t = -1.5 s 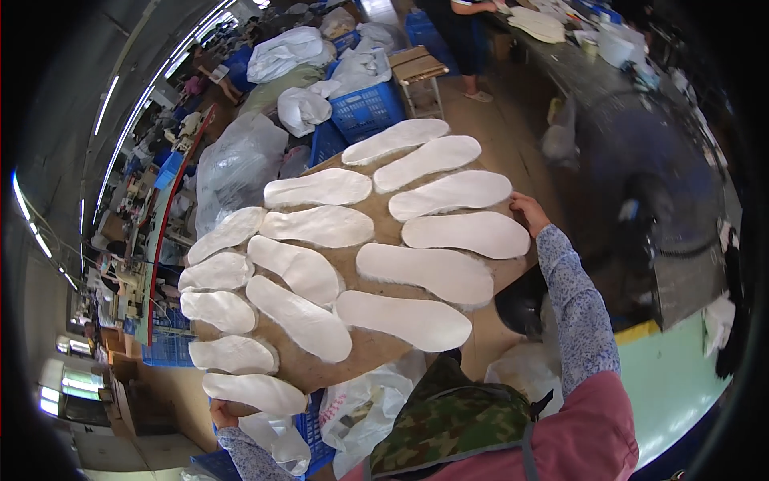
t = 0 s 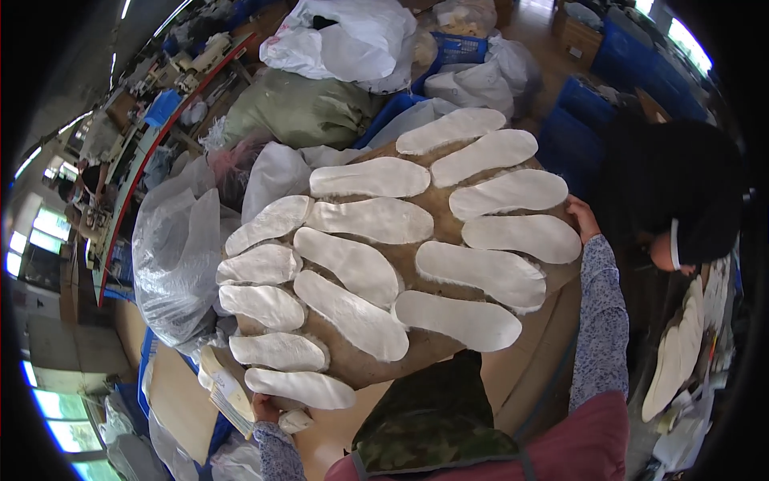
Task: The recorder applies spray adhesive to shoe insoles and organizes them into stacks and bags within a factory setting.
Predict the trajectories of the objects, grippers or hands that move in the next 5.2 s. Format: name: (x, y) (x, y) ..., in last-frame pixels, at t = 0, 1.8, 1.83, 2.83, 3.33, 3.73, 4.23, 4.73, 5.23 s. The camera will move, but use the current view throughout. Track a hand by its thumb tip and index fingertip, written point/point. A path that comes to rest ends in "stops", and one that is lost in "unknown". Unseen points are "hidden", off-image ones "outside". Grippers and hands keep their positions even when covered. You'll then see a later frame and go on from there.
cardboard sheet covered with white insoles: (384, 253) (378, 298) (375, 297) (380, 305) (377, 303) (384, 314) (437, 362) stops
wicker stool: hidden (496, 364) (493, 366) (498, 347) (472, 437) (460, 473) (462, 462) (459, 449) (477, 430)
left hand: (265, 395)/(265, 378) (303, 424)/(319, 414) (303, 423)/(319, 414) (293, 412)/(313, 402) (311, 400)/(328, 390) (310, 421)/(325, 406) (433, 432)/(444, 408) (555, 377)/(550, 361) (559, 363)/(554, 344)
right hand: (569, 209)/(558, 195) (547, 377)/(552, 373) (537, 385)/(539, 383) (515, 388)/(514, 377) (481, 473)/(490, 461) outside outside outside/(399, 480) outside/(437, 480)

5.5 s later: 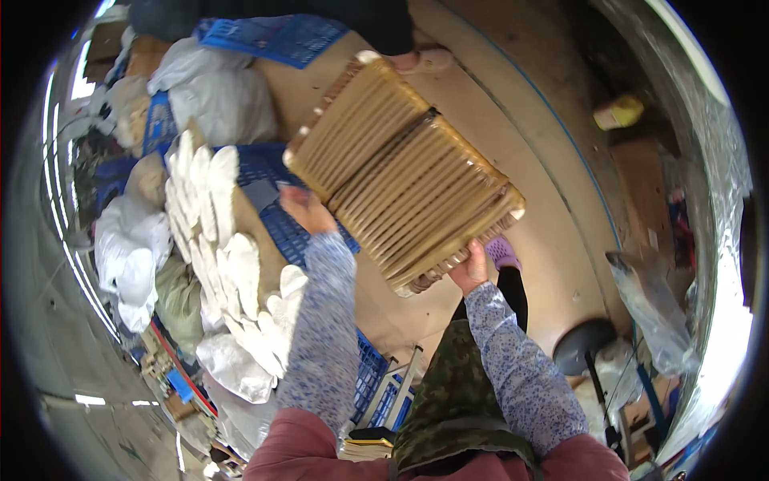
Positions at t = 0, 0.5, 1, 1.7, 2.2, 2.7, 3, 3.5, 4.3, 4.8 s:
cardboard sheet covered with white insoles: (228, 259) (228, 259) (228, 259) (228, 259) (271, 327) (265, 337) (260, 350) (253, 359) (249, 390) (250, 387)
wicker stool: (400, 174) (347, 200) (342, 272) (357, 416) (355, 428) (339, 439) (316, 441) (299, 421) (291, 434) (312, 452)
left hand: (319, 188)/(296, 178) (364, 229)/(337, 220) (413, 292)/(399, 267) (436, 369)/(419, 345) (428, 375)/(409, 356) (409, 389)/(390, 369) (366, 403)/(352, 386) (323, 402)/(314, 390) (362, 409)/(362, 399) (372, 413)/(376, 405)
right hand: (478, 242)/(462, 225) (496, 232)/(472, 218) (518, 252)/(501, 237) (400, 322)/(395, 298) (345, 296)/(352, 293) (338, 296)/(347, 289) (339, 299)/(349, 291) (351, 295)/(363, 280) (354, 291)/(360, 286) (355, 268)/(366, 262)

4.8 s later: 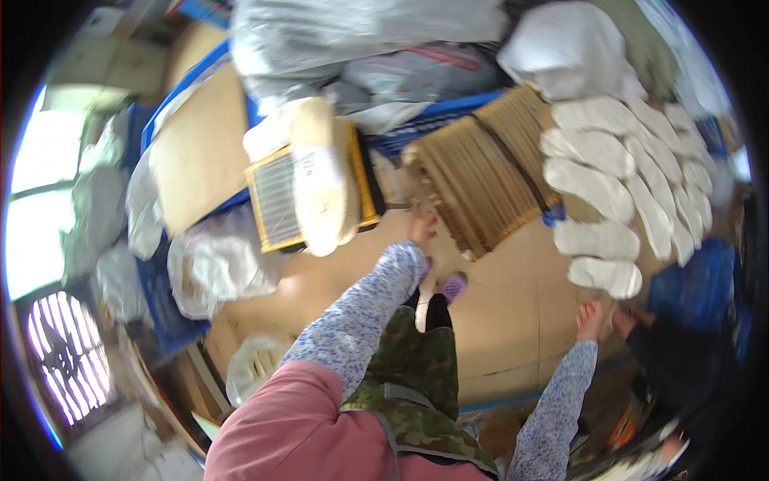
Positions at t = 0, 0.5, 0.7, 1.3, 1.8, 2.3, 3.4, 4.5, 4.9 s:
cardboard sheet covered with white insoles: (625, 186) (576, 59) stops
plain cardboard sheet: (202, 147) (202, 147) (202, 147) (202, 147) (202, 147) (202, 147) (154, 243) (149, 257) (149, 250)
stack of white fleece insoles: (267, 135) (267, 135) (267, 135) (267, 135) (267, 135) (267, 135) (267, 135) (267, 135) (226, 189)
left hand: (427, 214)/(425, 209) (327, 331)/(331, 335) (314, 321)/(322, 332) (321, 351)/(321, 348) (360, 443)/(396, 425) (219, 393)/(246, 364) (221, 421)/(228, 410) (151, 311)/(154, 304) (152, 311)/(155, 305)
right hand: (594, 300)/(587, 299) (486, 336)/(488, 345) (459, 318)/(461, 328) (342, 352)/(347, 339) (394, 422)/(387, 409) (244, 353)/(246, 350) (154, 267)/(157, 262) (175, 274)/(180, 273) (228, 157)/(240, 149)

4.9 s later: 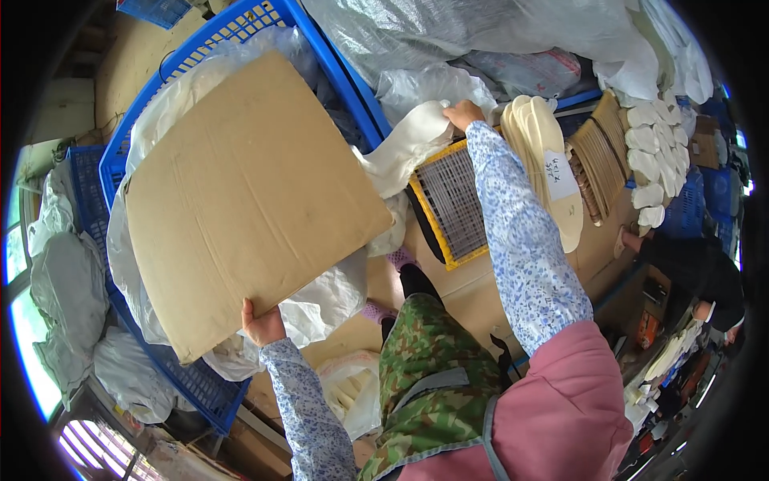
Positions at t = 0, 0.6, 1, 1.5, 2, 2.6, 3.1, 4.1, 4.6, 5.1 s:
plain cardboard sheet: (246, 202) (231, 210) (208, 226) (166, 334) (190, 338) (188, 361) (201, 388) outside outside outside
stack of white fleece insoles: (404, 147) (386, 159) (366, 147) (381, 108) (397, 98) (377, 116) (373, 115) (336, 261) stops
left hand: (238, 306)/(239, 295) (224, 313)/(224, 300) (196, 335)/(198, 320) (195, 423)/(194, 414) (217, 432)/(216, 425) (222, 439)/(221, 430) outside/(250, 472) outside outside outside
right hand: (436, 114)/(446, 112) (420, 126)/(427, 124) (416, 98)/(423, 86) (437, 82)/(445, 79) (453, 85)/(452, 83) (452, 84)/(456, 71) (371, 138)/(366, 135) (296, 350)/(300, 348) (214, 448)/(223, 443) outside/(213, 477)

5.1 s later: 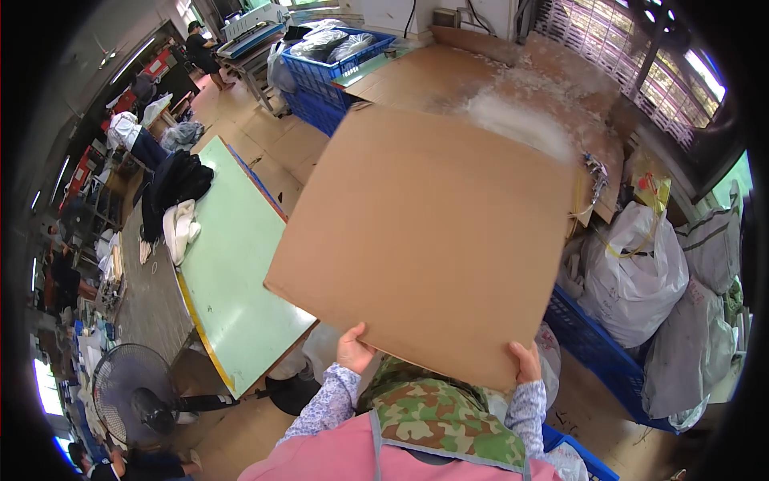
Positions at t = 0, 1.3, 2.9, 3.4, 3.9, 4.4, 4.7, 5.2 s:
plain cardboard sheet: (430, 234) (274, 217) (164, 251) (164, 251) (164, 251) hidden hidden hidden
translucent plastic bag of beige insoles: (324, 349) (324, 349) (324, 349) (324, 349) (324, 349) (359, 333) (360, 332) (349, 329)
left hand: (361, 325)/(367, 315) (300, 268)/(298, 266) (419, 349)/(424, 337) (466, 378)/(464, 369) (427, 388)/(420, 387) (378, 361)/(369, 356) (379, 358)/(377, 356) (324, 350)/(317, 350)
right hand: (512, 345)/(511, 330) (364, 169)/(358, 172) (236, 215)/(240, 217) (339, 346)/(332, 353) (369, 337)/(350, 336) (399, 320)/(401, 317) (380, 303)/(386, 300) (289, 318)/(292, 314)

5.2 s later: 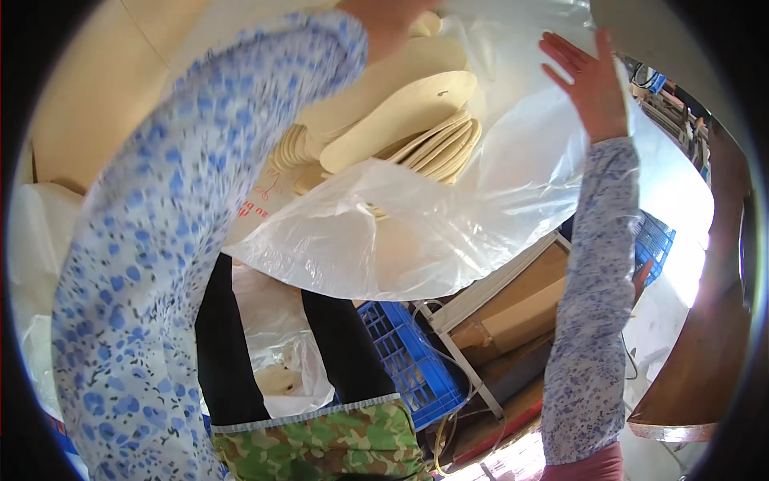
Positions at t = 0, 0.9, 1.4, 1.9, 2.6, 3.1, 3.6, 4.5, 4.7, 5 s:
translucent plastic bag of beige insoles: (433, 144) (412, 143) (411, 127) (394, 123) stops
stack of beige insoles: (406, 132) (406, 132) (427, 148) (414, 176) (307, 173) (421, 174) (407, 125) (444, 128) (455, 140) (468, 133)
stack of beige insoles: hidden hidden hidden (400, 108) (400, 108) (400, 108) (403, 79) (394, 100) (408, 116) (406, 126)
left hand: (394, 27)/(406, 7) (398, 182)/(406, 148) (381, 111)/(385, 78) (440, 217)/(451, 181) (300, 193)/(301, 170) (441, 202)/(424, 141) (372, 66)/(373, 70) (382, 119)/(390, 107) (387, 140)/(395, 127) (386, 143)/(400, 135)
right hand: (584, 44)/(556, 34) (418, 205)/(421, 192) (429, 188)/(433, 179) (441, 182)/(429, 171) (320, 234)/(366, 188) (440, 225)/(448, 204) (419, 144)/(441, 131) (434, 157)/(452, 144) (437, 163)/(464, 158) (429, 174)/(463, 165)

